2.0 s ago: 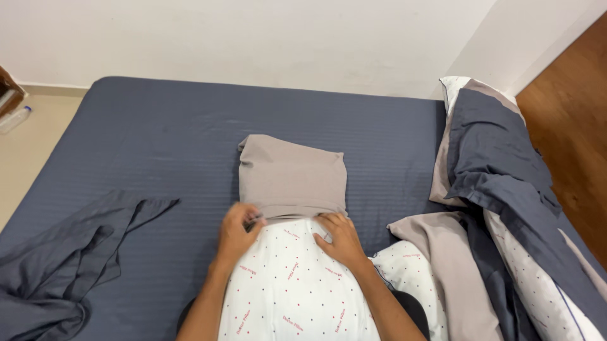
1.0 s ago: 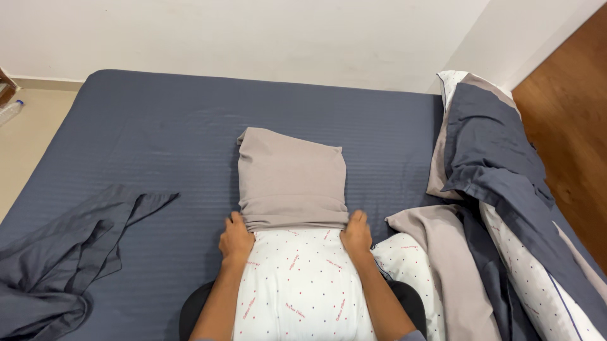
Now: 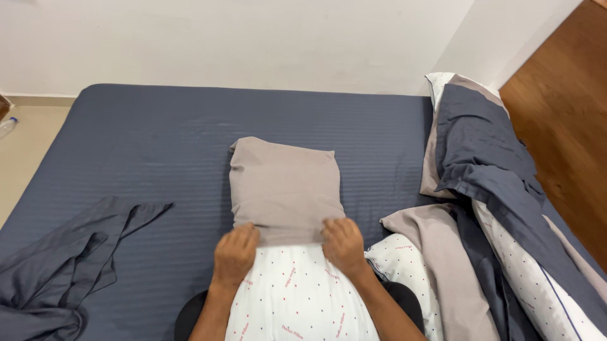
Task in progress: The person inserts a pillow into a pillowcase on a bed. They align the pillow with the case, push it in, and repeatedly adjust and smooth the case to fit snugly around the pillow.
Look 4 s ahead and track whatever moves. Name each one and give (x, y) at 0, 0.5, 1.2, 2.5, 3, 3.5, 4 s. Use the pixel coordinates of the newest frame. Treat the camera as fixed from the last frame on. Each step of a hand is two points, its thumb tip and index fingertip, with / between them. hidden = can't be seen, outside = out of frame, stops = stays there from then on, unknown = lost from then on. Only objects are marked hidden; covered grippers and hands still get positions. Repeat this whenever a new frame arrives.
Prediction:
white dotted pillow: (294, 284) (295, 280) (299, 274) (301, 283) (298, 285) (298, 271) (299, 280)
taupe pillowcase: (286, 193) (287, 187) (292, 175) (292, 181) (291, 180) (293, 174) (295, 179)
left hand: (247, 232)/(251, 226) (257, 244)/(254, 232) (243, 242)/(235, 220) (257, 242)/(261, 232) (240, 250)/(238, 241) (258, 227)/(243, 212) (257, 241)/(262, 228)
right hand: (330, 234)/(326, 221) (328, 236)/(331, 222) (346, 226)/(344, 210) (335, 236)/(330, 215) (342, 242)/(343, 223) (345, 218)/(349, 201) (330, 235)/(325, 217)

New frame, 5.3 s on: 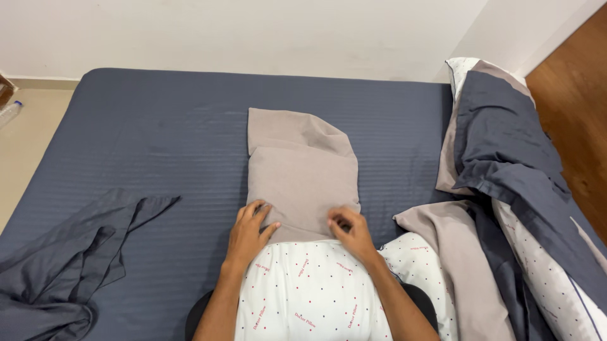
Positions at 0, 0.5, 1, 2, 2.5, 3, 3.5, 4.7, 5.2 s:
taupe pillowcase: (303, 177) (302, 178) (301, 177) (298, 182) (298, 186) (299, 189) (300, 194) stops
left hand: (279, 223)/(269, 206) (272, 216)/(265, 204) (267, 193)/(264, 180) (254, 191)/(253, 191) (249, 187)/(246, 189) (247, 202)/(249, 213) (248, 215)/(246, 225) (257, 200)/(251, 205) (249, 209)/(247, 213)
right hand: (328, 225)/(328, 218) (321, 213)/(323, 204) (322, 199)/(323, 195) (332, 188)/(332, 185) (348, 185)/(353, 184) (355, 199)/(354, 203) (357, 210)/(360, 213) (351, 203)/(350, 206) (358, 210)/(357, 212)

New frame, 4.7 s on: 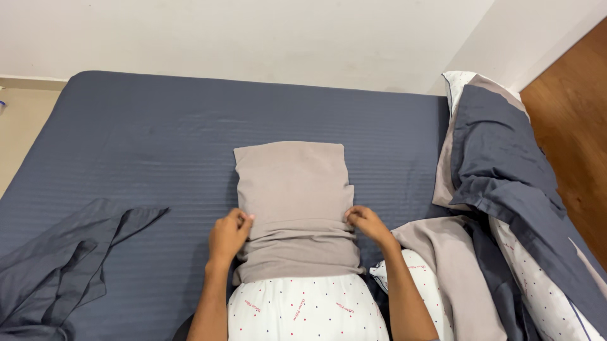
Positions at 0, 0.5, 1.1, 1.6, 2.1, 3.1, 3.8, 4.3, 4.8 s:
white dotted pillow: (303, 303) (304, 304) (302, 306) (306, 303) (303, 299) (323, 276) (301, 275) stops
taupe pillowcase: (295, 210) (296, 211) (292, 214) (295, 210) (297, 205) (281, 190) (289, 184) stops
left hand: (251, 216)/(245, 220) (242, 224)/(241, 227) (244, 232)/(241, 235) (245, 220)/(246, 212) (248, 209)/(245, 216) (320, 195)/(316, 171) (259, 233)/(255, 219) (275, 218)/(274, 219) (276, 218)/(275, 219)
right hand: (348, 218)/(347, 220) (355, 224)/(354, 226) (346, 228)/(344, 226) (351, 221)/(346, 222) (348, 201)/(352, 197) (365, 188)/(342, 187) (337, 221)/(336, 211) (321, 216)/(322, 207) (317, 231)/(321, 218)

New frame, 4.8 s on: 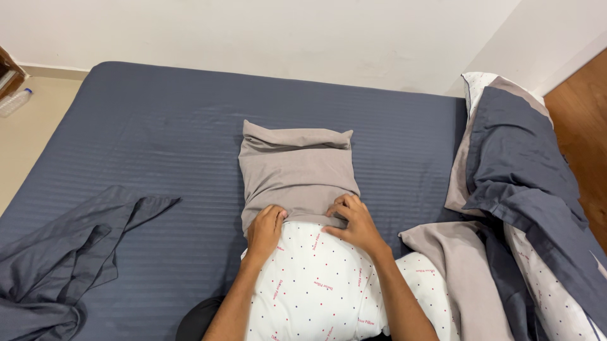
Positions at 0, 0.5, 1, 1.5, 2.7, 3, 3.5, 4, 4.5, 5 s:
white dotted pillow: (311, 272) (309, 270) (309, 273) (309, 277) (317, 294) (316, 292) (314, 289) stops
taupe pillowcase: (299, 177) (299, 176) (300, 178) (300, 183) (304, 193) (305, 193) (302, 194) stops
left hand: (285, 212)/(284, 213) (289, 214)/(289, 214) (297, 224)/(295, 220) (287, 227)/(291, 220) (286, 259)/(285, 252) (285, 228)/(280, 221) (272, 219)/(274, 214) (271, 204)/(268, 191) (274, 201)/(273, 188) (267, 202)/(266, 197)
right hand: (326, 227)/(330, 215) (325, 218)/(330, 209) (313, 229)/(318, 219) (328, 228)/(320, 215) (345, 252)/(330, 233) (349, 226)/(350, 212) (350, 220)/(351, 220) (339, 204)/(339, 202) (330, 192)/(331, 186) (336, 191)/(334, 192)

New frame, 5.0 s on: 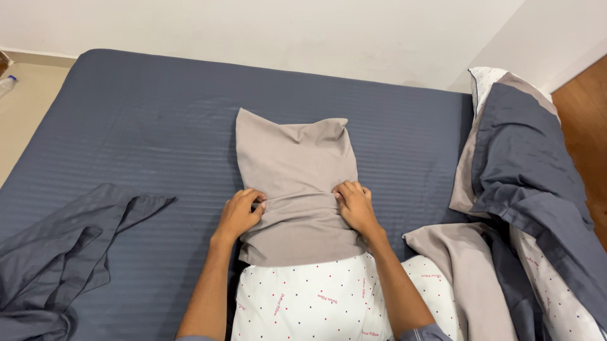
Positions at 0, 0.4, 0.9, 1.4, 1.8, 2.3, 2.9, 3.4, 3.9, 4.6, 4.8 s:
left hand: (264, 205)/(263, 199) (255, 205)/(256, 205) (251, 208)/(254, 205) (260, 195)/(247, 184) (277, 199)/(272, 187) (279, 204)/(278, 205) (250, 208)/(252, 205) (266, 198)/(255, 179) (263, 199)/(261, 199) (250, 195)/(251, 201) (249, 191)/(248, 199)
right hand: (337, 193)/(335, 194) (343, 191)/(342, 192) (356, 192)/(359, 191) (354, 193)/(360, 183) (336, 189)/(336, 188) (328, 189)/(329, 186) (345, 185)/(345, 184) (336, 187)/(338, 175) (331, 187)/(333, 179) (355, 188)/(356, 193) (356, 194)/(354, 197)

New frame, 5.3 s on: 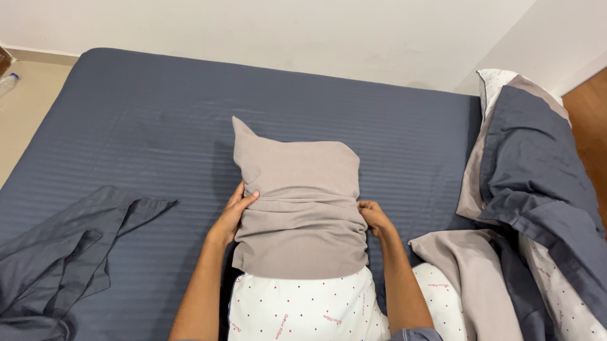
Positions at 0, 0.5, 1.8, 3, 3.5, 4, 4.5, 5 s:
taupe pillowcase: (300, 208) (295, 207) (293, 209) (294, 212) (295, 218) (297, 219) (293, 213) (292, 220)
left hand: (258, 194)/(247, 179) (255, 207)/(250, 186) (270, 211)/(270, 209) (240, 205)/(244, 210) (233, 230)/(240, 231) (262, 216)/(259, 215) (241, 208)/(240, 218) (250, 213)/(247, 199)
right hand: (354, 209)/(349, 209) (346, 201)/(349, 190) (314, 200)/(317, 193) (350, 199)/(345, 207) (355, 218)/(355, 223) (334, 207)/(336, 207) (347, 200)/(345, 204) (354, 216)/(353, 213)

